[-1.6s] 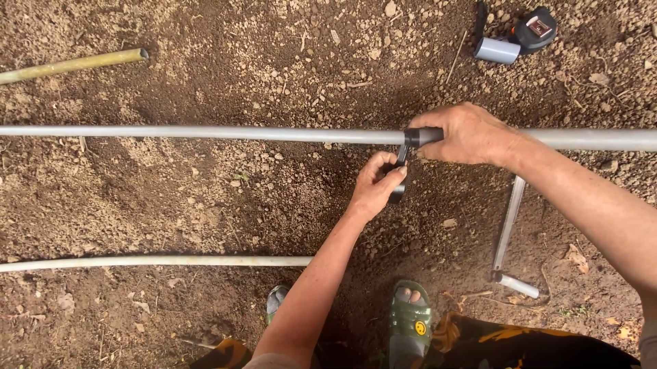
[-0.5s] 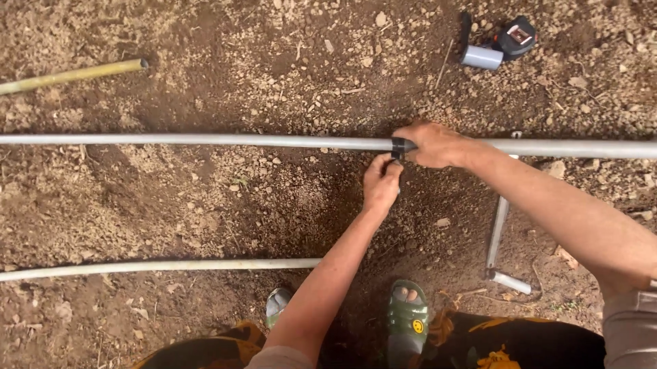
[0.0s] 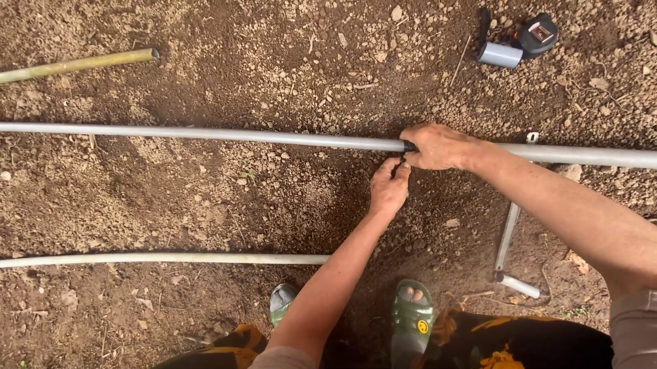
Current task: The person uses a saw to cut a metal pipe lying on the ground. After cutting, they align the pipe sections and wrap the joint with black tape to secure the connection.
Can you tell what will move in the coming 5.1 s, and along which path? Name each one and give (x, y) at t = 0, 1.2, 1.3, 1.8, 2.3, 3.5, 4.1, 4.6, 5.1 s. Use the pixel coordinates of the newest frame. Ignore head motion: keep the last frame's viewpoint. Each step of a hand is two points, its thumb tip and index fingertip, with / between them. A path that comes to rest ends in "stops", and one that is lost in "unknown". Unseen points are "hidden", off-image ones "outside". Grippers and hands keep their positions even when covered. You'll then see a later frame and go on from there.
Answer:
long gray pipe with taped joints: (339, 142) (339, 144) (340, 144) (238, 133) (243, 135) (243, 138) (249, 137) (260, 132) (334, 141)
roll of black tape: hidden hidden hidden hidden hidden (395, 209) hidden hidden (387, 193)
left hand: (404, 168)/(408, 167) (405, 170)/(406, 168) (405, 170)/(407, 169) (406, 164)/(411, 174) (400, 173)/(404, 175) (401, 175)/(401, 167) (403, 176)/(407, 167) (468, 206)/(479, 199) (395, 159)/(396, 153)
right hand: (413, 164)/(404, 151) (409, 163)/(412, 157) (407, 164)/(411, 156) (410, 155)/(407, 145) (412, 155)/(409, 151) (412, 162)/(408, 156) (409, 161)/(408, 157) (417, 141)/(418, 132) (421, 158)/(416, 143)

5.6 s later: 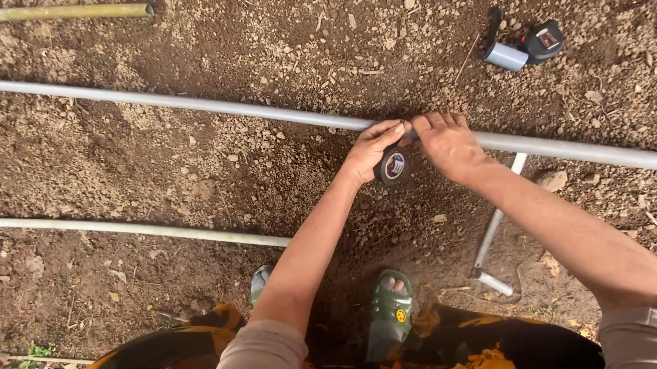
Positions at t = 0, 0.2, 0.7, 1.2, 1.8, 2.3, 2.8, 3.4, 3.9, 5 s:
long gray pipe with taped joints: (339, 122) (342, 121) (345, 119) (412, 127) (412, 121) (407, 125) (386, 76) (341, 74) (335, 70) (335, 70)
roll of black tape: (392, 166) (391, 163) (392, 160) (374, 167) (236, 229) (277, 251) (268, 234) (271, 228) (270, 225) hidden
metal hand saw: (498, 215) (498, 215) (498, 215) (498, 215) (498, 215) (498, 215) (498, 215) (498, 215) (498, 215) (509, 197)
left hand: (404, 130)/(406, 123) (401, 128)/(402, 121) (398, 123)/(398, 119) (387, 131)/(389, 130) (246, 197)/(255, 186) (276, 208)/(291, 199) (283, 200)/(299, 193) (296, 194)/(310, 191) (293, 195)/(308, 195) (317, 163)/(317, 156)
right hand: (426, 151)/(421, 135) (424, 161)/(423, 134) (413, 135)/(418, 128) (397, 146)/(415, 133) (421, 159)/(413, 159) (427, 135)/(419, 144) (415, 98)/(409, 85) (419, 100)/(406, 75) (494, 247)/(510, 246) (456, 247)/(463, 245)

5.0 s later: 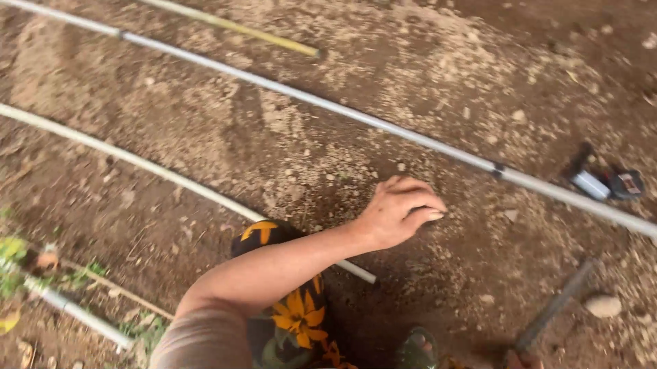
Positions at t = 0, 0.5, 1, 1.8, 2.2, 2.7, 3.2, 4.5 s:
roll of black tape: hidden (419, 219) (421, 211) (418, 231) (415, 246) (396, 255) (389, 261) (395, 266)
metal hand saw: (556, 304) (612, 349) outside outside (551, 147) (544, 146) (597, 169) (561, 142)
short blue-gray pipe coupling: (591, 186) (591, 186) (591, 186) (591, 186) (591, 186) (578, 182) (607, 174) (583, 178)
left hand: (441, 213)/(443, 208) (434, 196)/(443, 193) (425, 177)/(433, 170) (421, 202)/(429, 201) (417, 220)/(426, 219) (390, 228)/(402, 227) (378, 232)/(392, 235) (380, 241)/(395, 238)

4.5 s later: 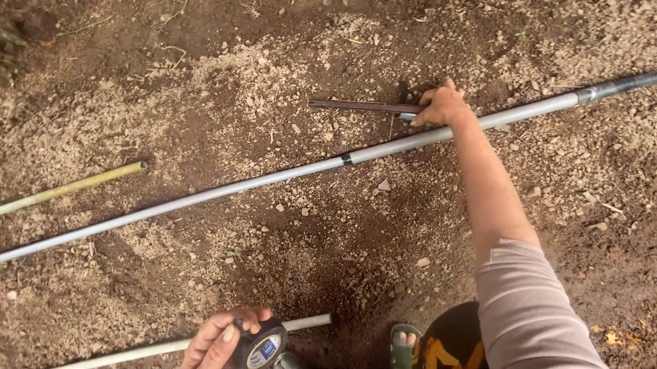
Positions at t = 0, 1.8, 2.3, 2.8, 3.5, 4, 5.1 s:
roll of black tape: (262, 347) hidden hidden outside outside outside outside
metal hand saw: (368, 106) hidden hidden (310, 186) hidden hidden hidden
short blue-gray pipe coupling: (410, 117) hidden hidden (325, 275) hidden hidden hidden
left hand: (234, 335)/(245, 322) (189, 332)/(199, 323) (195, 313)/(205, 311) (247, 323)/(250, 328) outside unknown

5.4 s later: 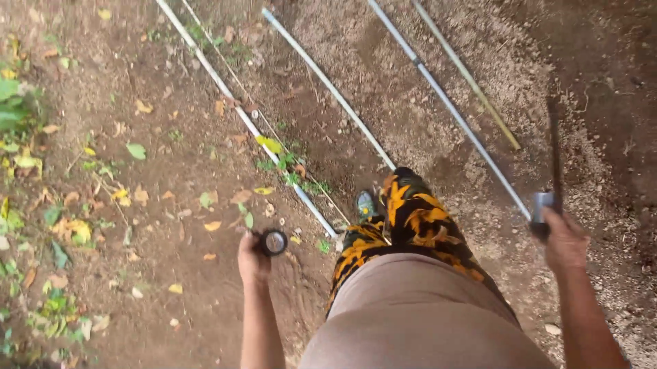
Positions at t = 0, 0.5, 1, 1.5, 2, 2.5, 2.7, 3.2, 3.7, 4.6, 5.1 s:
roll of black tape: (273, 242) (216, 221) (178, 201) outside (282, 4) (351, 98) stops
metal hand saw: (555, 154) (528, 28) outside outside (407, 154) (474, 172) (452, 180) (455, 100) outside (449, 43) hidden
black tape measure: (540, 229) (502, 122) (349, 42) (336, 91) (358, 204) (407, 214) (390, 219) (413, 149) (434, 112) (456, 71) hidden
short blue-gray pipe coupling: (544, 206) (517, 94) (353, 16) (352, 76) (375, 195) (427, 207) (407, 211) (419, 144) (461, 13) (444, 68) hidden
left hand: (254, 237)/(254, 232) (196, 208)/(202, 208) (169, 184)/(176, 188) outside outside outside (312, 30)/(305, 33) (325, 61)/(320, 64) (317, 68)/(314, 76) (365, 110)/(368, 111) (381, 97)/(384, 98)
right hand: (542, 207)/(543, 207) (517, 86)/(517, 95) (353, 15)/(360, 22) (351, 91)/(352, 93) (375, 199)/(367, 212) (425, 206)/(412, 217) (406, 212)/(392, 225) (411, 153)/(409, 164) (455, 19)/(455, 39) (442, 75)/(446, 77) unknown

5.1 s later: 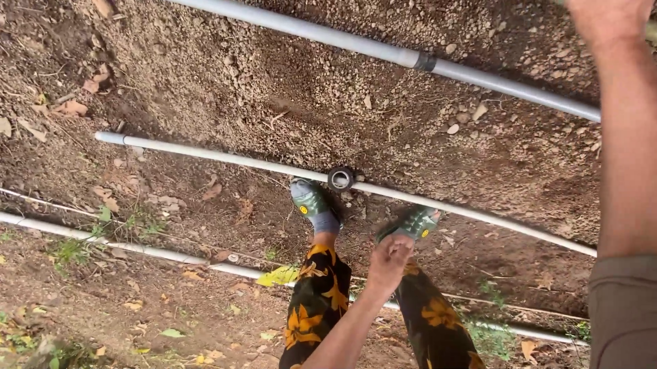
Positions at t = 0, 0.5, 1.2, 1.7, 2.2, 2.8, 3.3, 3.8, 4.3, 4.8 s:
long gray pipe with taped joints: (426, 63) (426, 63) (426, 63) (426, 63) (426, 63) (426, 63) (426, 63) (426, 63) (426, 63) (426, 49)
roll of black tape: (341, 178) (341, 178) (350, 174) hidden hidden hidden hidden outside stops
left hand: (411, 250)/(417, 244) (401, 237)/(404, 232) (371, 225)/(374, 224) (386, 225)/(388, 225) (387, 223)/(388, 224) (383, 208)/(395, 220) (418, 187)/(423, 200) (386, 153)/(392, 144) (423, 127)/(420, 119) (384, 135)/(382, 126)

